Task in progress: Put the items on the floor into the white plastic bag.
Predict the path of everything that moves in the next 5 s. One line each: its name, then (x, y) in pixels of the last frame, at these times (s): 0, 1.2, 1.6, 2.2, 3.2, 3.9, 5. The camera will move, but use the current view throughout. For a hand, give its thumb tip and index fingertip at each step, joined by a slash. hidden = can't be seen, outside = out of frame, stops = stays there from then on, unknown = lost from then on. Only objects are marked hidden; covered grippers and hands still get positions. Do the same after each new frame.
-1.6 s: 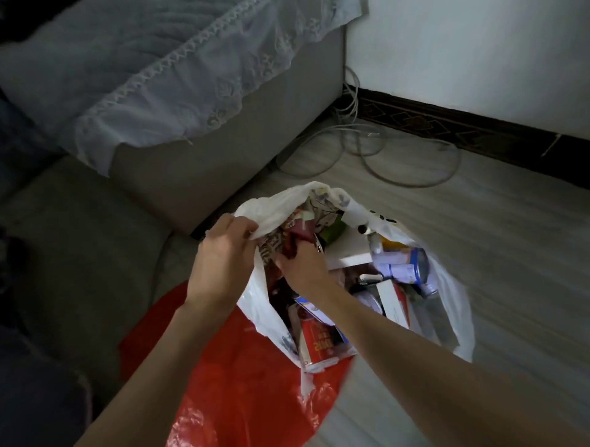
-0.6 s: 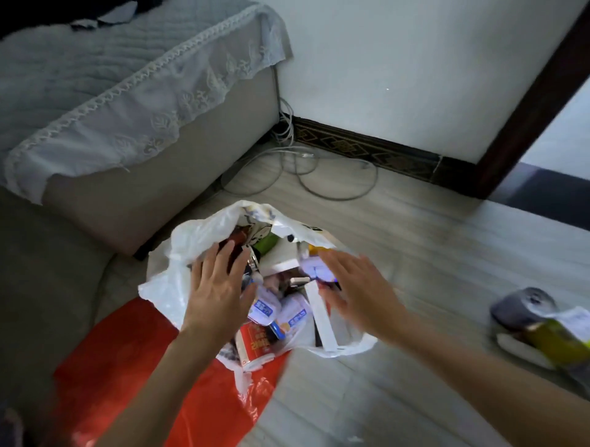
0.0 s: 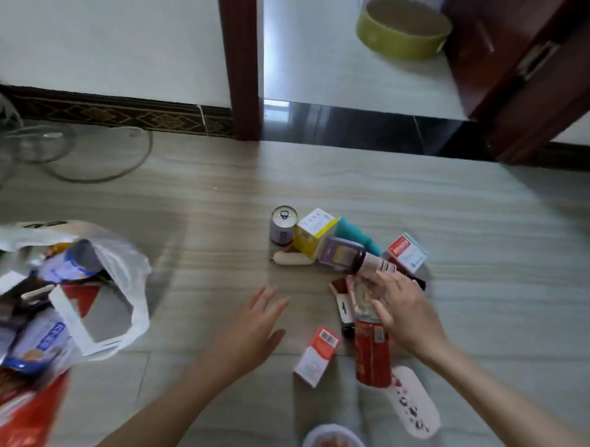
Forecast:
white plastic bag: (65, 290) (65, 290) (65, 290) (65, 290) (56, 311) (54, 295) (54, 295)
small red and white carton: (316, 356) (126, 325) outside outside outside stops
brown bottle with pink label: (387, 273) (211, 288) outside outside stops
left hand: (282, 336)/(286, 301) (129, 334)/(120, 314) outside outside outside (14, 267)/(16, 222) (346, 346)/(357, 314)
right hand: (372, 306)/(377, 282) (189, 286)/(209, 298) outside outside (17, 214)/(16, 212) (137, 211)/(134, 162) (361, 359)/(382, 343)

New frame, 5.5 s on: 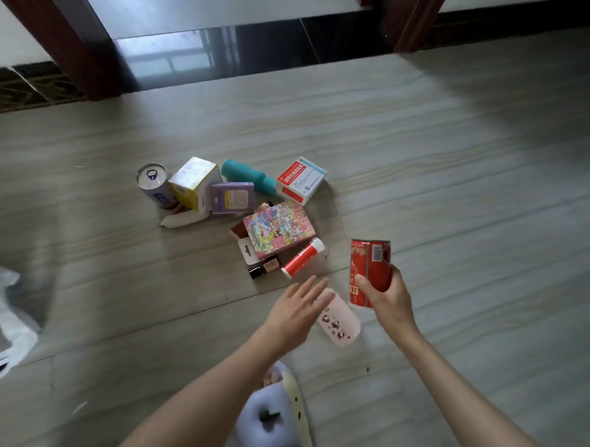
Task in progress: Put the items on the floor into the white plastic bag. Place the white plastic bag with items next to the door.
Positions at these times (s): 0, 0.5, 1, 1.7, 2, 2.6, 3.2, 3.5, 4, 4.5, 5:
white plastic bag: (14, 327) (14, 327) (14, 327) (14, 327) (14, 327) outside outside outside hidden hidden hidden
red cylindrical can: (370, 272) (338, 250) (29, 199) outside outside outside stops
pink patterned oval case: (337, 319) (304, 316) outside outside outside (375, 194) stops
left hand: (309, 309)/(333, 280) (287, 313)/(305, 283) outside outside outside outside unknown
right hand: (355, 276)/(371, 264) (322, 259)/(342, 241) outside/(60, 186) outside outside outside outside unknown

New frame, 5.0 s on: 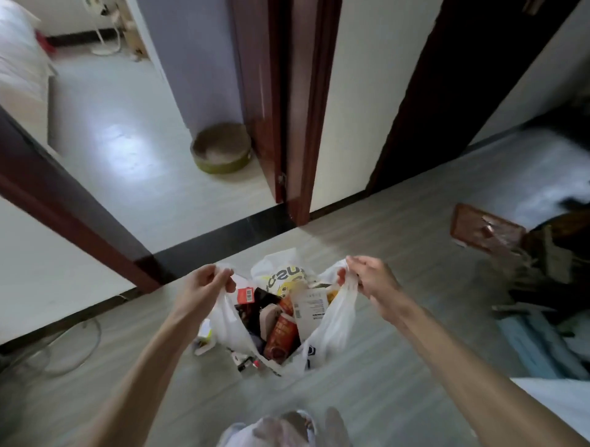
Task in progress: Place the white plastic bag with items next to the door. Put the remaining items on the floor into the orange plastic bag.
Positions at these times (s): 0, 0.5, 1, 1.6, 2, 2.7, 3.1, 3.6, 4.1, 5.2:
white plastic bag: (284, 313) (393, 228) (402, 178) (364, 187) (361, 197) (361, 210) (361, 210) (361, 210) hidden hidden
left hand: (231, 268)/(235, 285) (371, 178)/(379, 185) (388, 141)/(392, 143) (354, 166)/(356, 168) (356, 172)/(355, 175) (372, 139)/(358, 135) (393, 165)/(371, 177) (379, 279)/(341, 301) (291, 436)/outside outside
right hand: (346, 257)/(337, 268) (451, 179)/(447, 187) (444, 140)/(443, 142) (395, 154)/(394, 158) (385, 164)/(385, 169) (391, 123)/(384, 119) (394, 136)/(373, 128) (352, 249)/(320, 238) (260, 366)/(224, 350) outside

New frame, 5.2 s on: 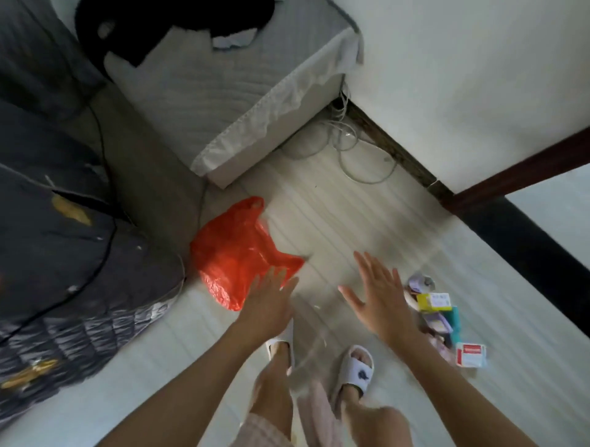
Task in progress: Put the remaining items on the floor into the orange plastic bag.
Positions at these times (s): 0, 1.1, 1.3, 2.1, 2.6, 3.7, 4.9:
orange plastic bag: (238, 253) (300, 274) (323, 295) (379, 343) (359, 313) (338, 292) (353, 303)
left hand: (294, 299)/(297, 270) (338, 269)/(337, 264) (360, 298)/(358, 292) (384, 311)/(399, 300) (383, 289)/(380, 293) (330, 252)/(331, 249) (335, 256)/(337, 251)
right hand: (340, 282)/(355, 253) (353, 250)/(349, 259) (360, 274)/(361, 274) (411, 315)/(407, 307) (413, 301)/(410, 292) (408, 300)/(400, 302) (401, 302)/(397, 299)

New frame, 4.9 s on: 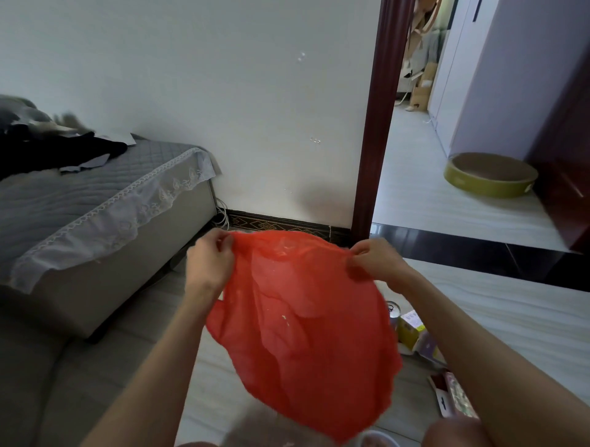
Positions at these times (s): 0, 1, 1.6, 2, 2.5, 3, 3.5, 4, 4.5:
orange plastic bag: (304, 327) (321, 306) (298, 337) (298, 342) (293, 304) (265, 324) (277, 349) (308, 332) (296, 351)
left hand: (228, 233)/(232, 234) (294, 270)/(313, 233) (303, 245)/(314, 252) (288, 239)/(291, 255) (254, 236)/(261, 244) (299, 264)/(295, 235) (293, 254)/(282, 251) (274, 221)/(273, 245) (302, 246)/(303, 235)
right hand: (348, 262)/(340, 261) (324, 236)/(325, 239) (344, 245)/(320, 237) (352, 250)/(348, 261) (330, 248)/(322, 246) (334, 262)/(330, 263) (351, 206)/(349, 213) (312, 252)/(313, 221) (332, 248)/(331, 243)

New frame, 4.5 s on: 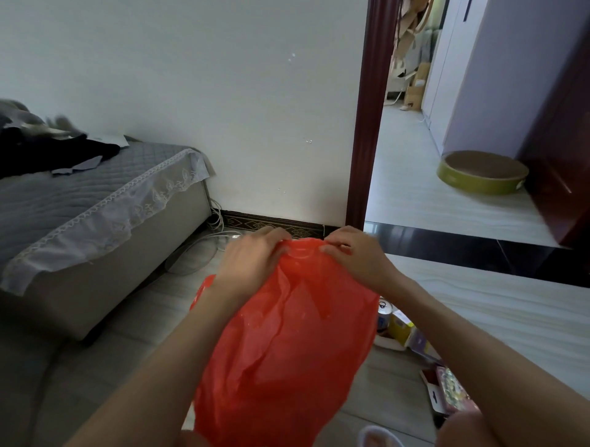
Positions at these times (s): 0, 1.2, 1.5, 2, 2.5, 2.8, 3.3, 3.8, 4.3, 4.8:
orange plastic bag: (286, 346) (305, 316) (301, 299) stops
purple pull-tab can: (383, 313) (383, 313) (383, 313) (385, 315) (326, 307) (294, 317) (292, 310) (294, 312) (294, 312) hidden
yellow and white box: (401, 325) (401, 325) (404, 322) (405, 323) (365, 310) (323, 307) (326, 313) stops
teal bottle: hidden (438, 321) (438, 321) (438, 321) (438, 321) (438, 321) (438, 321) (438, 321) (423, 309) (344, 282)
white tube with pink strap: (389, 343) (389, 343) (389, 343) (389, 343) (389, 343) (389, 343) (389, 343) (389, 343) (388, 340) (315, 296)
left hand: (290, 243)/(291, 233) (318, 273)/(327, 265) (359, 305)/(371, 291) (385, 313)/(389, 300) (326, 316)/(325, 292) (295, 323)/(298, 313) (300, 318)/(303, 304) (374, 355)/(381, 325) (378, 344)/(379, 324) (311, 305)/(305, 292)
right hand: (319, 245)/(319, 240) (367, 312)/(369, 306) (399, 321)/(413, 302) (402, 321)/(415, 300) (367, 303)/(373, 296) (318, 316)/(326, 293) (338, 318)/(341, 307) (430, 344)/(446, 322) (428, 326)/(435, 314) (343, 293)/(348, 289)

